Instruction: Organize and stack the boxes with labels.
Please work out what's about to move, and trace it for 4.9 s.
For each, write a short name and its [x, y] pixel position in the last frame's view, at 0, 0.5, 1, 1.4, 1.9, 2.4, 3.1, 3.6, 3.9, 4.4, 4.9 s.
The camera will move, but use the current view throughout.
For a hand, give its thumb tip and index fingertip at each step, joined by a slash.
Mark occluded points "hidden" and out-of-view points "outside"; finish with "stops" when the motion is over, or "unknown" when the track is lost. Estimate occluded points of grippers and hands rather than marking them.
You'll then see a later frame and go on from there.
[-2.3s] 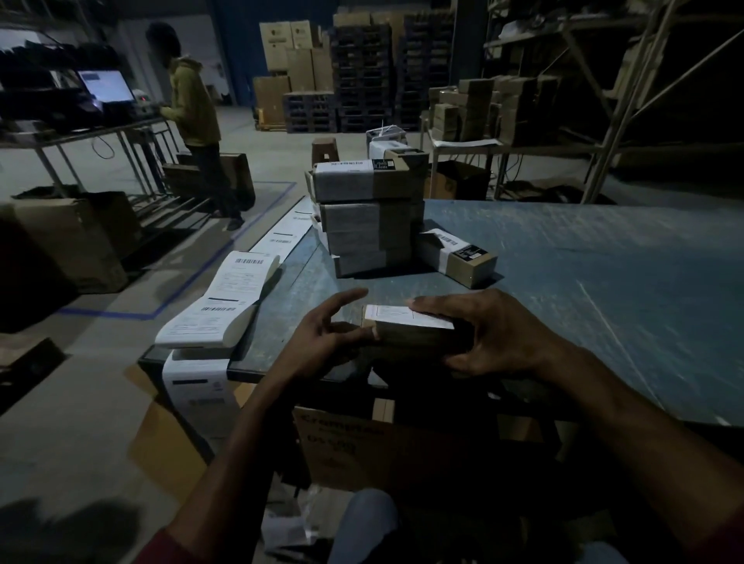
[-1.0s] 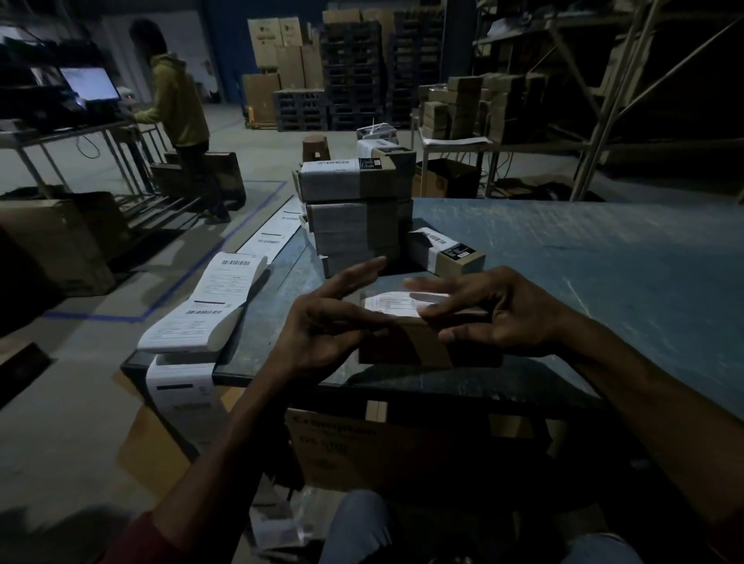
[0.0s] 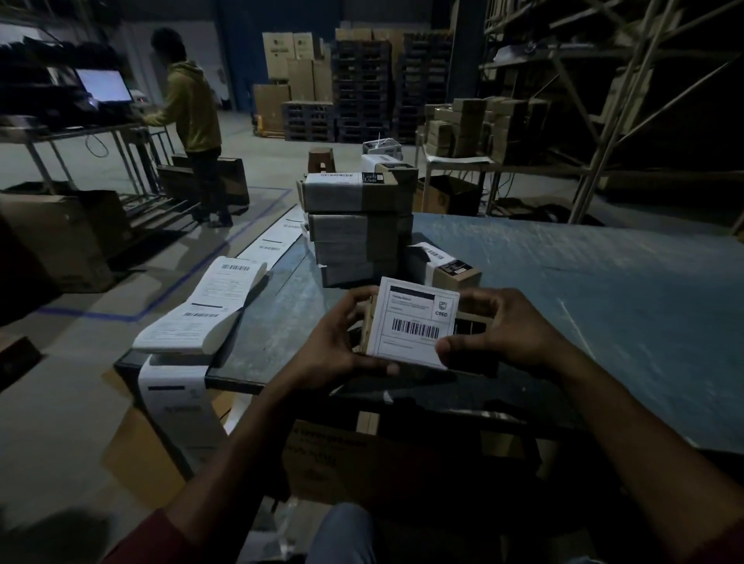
small cardboard box with white label: [425, 329] [419, 331] [414, 351] [409, 349] [410, 354] [434, 343] [445, 246] [445, 252] stops
left hand: [394, 372]/[385, 296] [409, 334]/[389, 298] [389, 338]/[386, 316] [371, 317]/[377, 303] [365, 304]/[377, 309] [395, 295]/[405, 318] [388, 302]/[390, 301] [428, 305]/[432, 306] [652, 345]/[644, 338] outside/[734, 396] outside/[734, 398]
right hand: [441, 354]/[437, 306] [427, 356]/[428, 295] [420, 334]/[426, 306] [406, 335]/[410, 308] [412, 362]/[404, 317] [450, 371]/[439, 306] [438, 243]/[455, 232] [494, 271]/[510, 259] outside outside outside

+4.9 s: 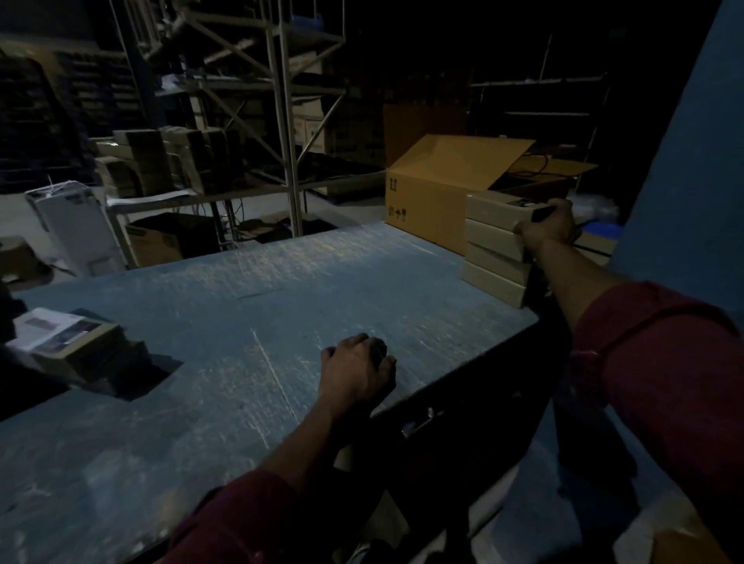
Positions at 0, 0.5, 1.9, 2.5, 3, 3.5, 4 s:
small cardboard box with black sticker: [508, 212] [480, 202] [89, 465] stops
left hand: [390, 356]/[380, 358] [381, 345]/[371, 331] outside outside outside outside outside
right hand: [517, 225]/[546, 207] [492, 217]/[528, 183] outside outside outside outside outside

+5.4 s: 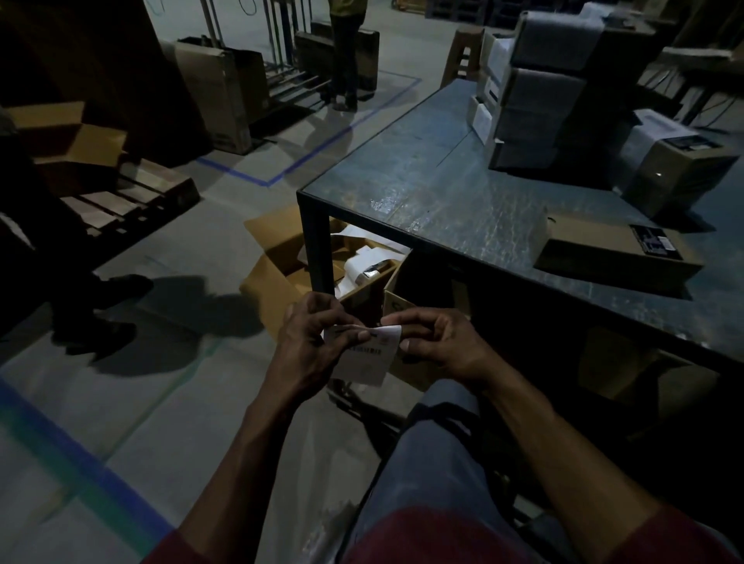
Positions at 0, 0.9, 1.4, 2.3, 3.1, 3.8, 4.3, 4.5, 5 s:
small cardboard box with black sticker: [616, 252] [616, 252] [616, 252] [616, 252] [672, 268] outside outside outside outside
white barcode shipping label: [364, 352] [365, 355] [340, 272] [624, 279] outside outside outside outside outside
left hand: [364, 332]/[364, 325] [368, 323]/[373, 313] [310, 236]/[308, 231] [656, 207]/[650, 205] outside/[734, 232] outside outside outside outside
right hand: [403, 346]/[387, 322] [385, 325]/[381, 320] [397, 340]/[396, 346] [660, 248]/[657, 236] outside outside outside outside outside

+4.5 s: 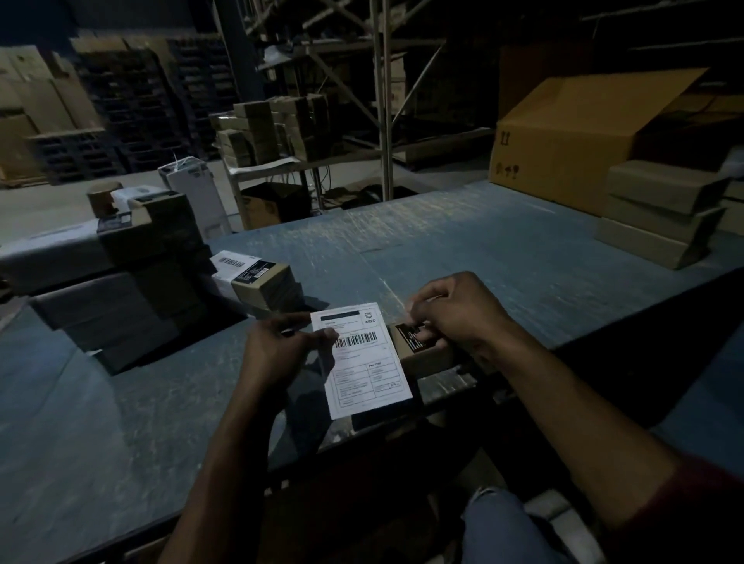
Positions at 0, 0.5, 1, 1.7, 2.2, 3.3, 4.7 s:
small cardboard box with black sticker: [401, 349] [383, 357] [383, 357] [383, 357] [383, 357] [386, 359] [406, 348]
white barcode shipping label: [360, 359] [375, 354] [371, 355] [376, 355] [376, 355] [377, 356] [388, 333]
left hand: [331, 334]/[325, 319] [342, 332]/[336, 319] [352, 326]/[338, 321] [350, 331]/[319, 321] [343, 332]/[321, 319] [369, 445]/[349, 321] [387, 358]/[392, 333]
right hand: [416, 310]/[410, 308] [397, 328]/[402, 318] [384, 335]/[398, 329] [389, 330]/[398, 326] [387, 338]/[404, 328] [420, 356]/[401, 326] [425, 353]/[406, 324]

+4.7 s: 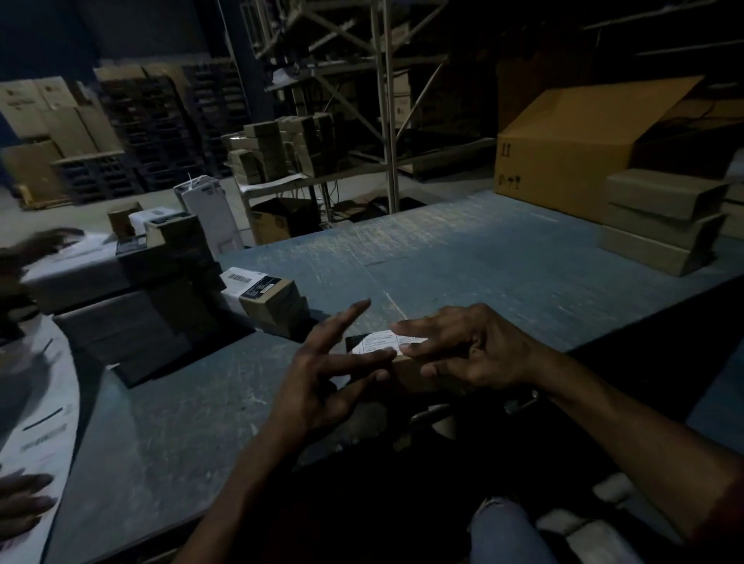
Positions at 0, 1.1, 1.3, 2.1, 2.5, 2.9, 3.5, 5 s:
small cardboard box with black sticker: [405, 359] [398, 348] [393, 351] [391, 372] [387, 372] [390, 372] [322, 324] [239, 270]
white barcode shipping label: [386, 344] [383, 348] [380, 346] [380, 375] [379, 375] [382, 374] [305, 322] [223, 256]
left hand: [384, 369]/[390, 345] [382, 355]/[362, 314] [379, 345]/[364, 319] [342, 343]/[354, 336] [340, 347]/[354, 339] [346, 350]/[358, 346] [223, 306]/[259, 318] [521, 309]/[505, 304]
right hand: [423, 364]/[403, 336] [412, 362]/[411, 311] [406, 373]/[399, 316] [402, 336]/[389, 320] [394, 331]/[389, 322] [396, 342]/[384, 322] [351, 351]/[343, 295] [610, 243]/[633, 218]

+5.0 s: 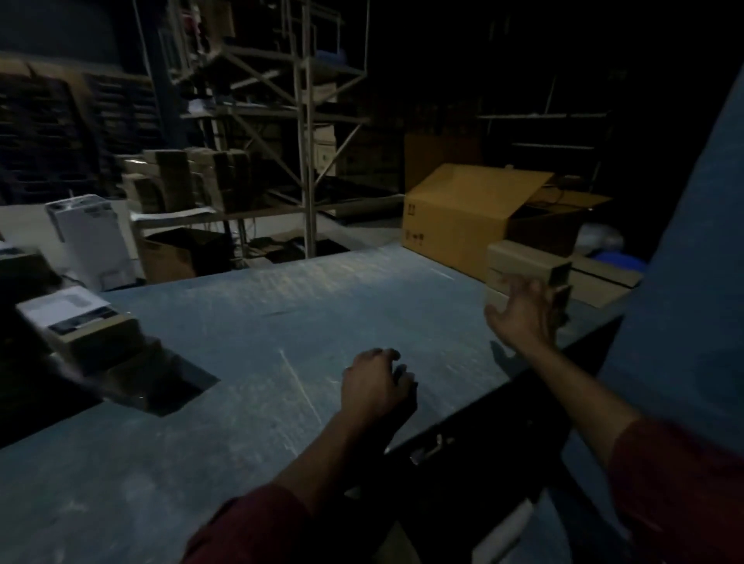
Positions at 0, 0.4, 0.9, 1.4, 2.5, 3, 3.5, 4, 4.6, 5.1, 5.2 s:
small cardboard box with black sticker: [528, 263] [528, 264] [505, 259] [294, 396] [85, 542] [104, 535] stops
left hand: [412, 371]/[399, 364] [416, 378]/[396, 381] [410, 374]/[397, 355] [278, 398]/[239, 345] outside unknown
right hand: [488, 308]/[505, 286] [530, 284]/[559, 261] [503, 276]/[532, 260] [351, 358]/[351, 370] [134, 464]/[178, 436] outside outside outside outside outside outside

